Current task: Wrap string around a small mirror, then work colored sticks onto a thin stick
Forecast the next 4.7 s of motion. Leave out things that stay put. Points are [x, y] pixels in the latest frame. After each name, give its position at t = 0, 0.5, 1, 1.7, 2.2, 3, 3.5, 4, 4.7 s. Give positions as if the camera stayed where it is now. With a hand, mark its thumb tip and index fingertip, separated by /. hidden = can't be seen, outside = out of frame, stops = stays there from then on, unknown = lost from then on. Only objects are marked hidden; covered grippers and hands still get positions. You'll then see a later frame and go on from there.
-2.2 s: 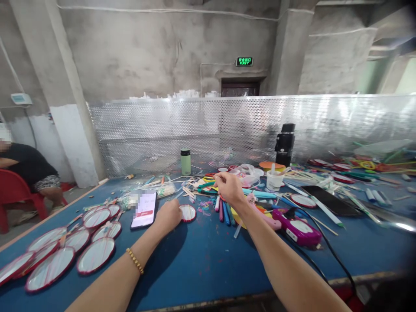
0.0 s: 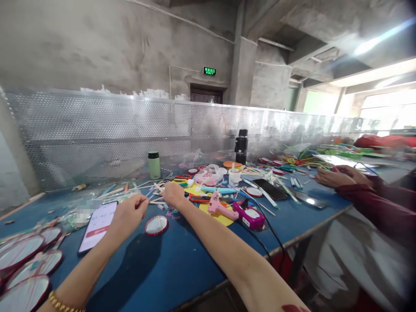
flat wooden craft stick: [159, 188] [156, 204] [157, 204] [158, 209] [171, 217] stops
white marker with pink end: [186, 204] [186, 204] [186, 204] [180, 186] [190, 188] [188, 195] stops
left hand: [150, 201]/[148, 208] [164, 203]/[162, 211] [163, 203]/[164, 209] [164, 205]/[165, 207] [177, 211]/[176, 213] stops
right hand: [160, 191]/[163, 187] [161, 217]/[163, 225] [192, 197]/[192, 203] [181, 185]/[180, 186] [194, 182]/[193, 186] [185, 190]/[187, 198] stops

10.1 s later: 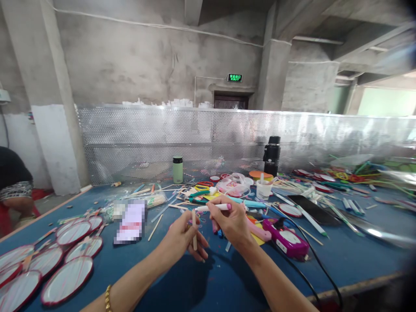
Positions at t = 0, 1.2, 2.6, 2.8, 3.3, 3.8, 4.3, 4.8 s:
flat wooden craft stick: [194, 230] [185, 218] [186, 218] [186, 217] [192, 221] [195, 226] stops
white marker with pink end: [213, 208] [215, 205] [204, 222] stops
blue marker: [220, 231] [220, 231] hidden hidden [212, 197] [214, 203] stops
left hand: [204, 222]/[199, 224] [193, 211]/[191, 215] [192, 213]/[191, 216] [193, 212]/[191, 216] [199, 215]/[197, 218] [202, 219]/[200, 223] stops
right hand: [208, 203]/[210, 211] [213, 206]/[207, 200] [212, 222]/[216, 228] [215, 217]/[217, 219] [214, 195]/[213, 197] [214, 199]/[213, 202] stops

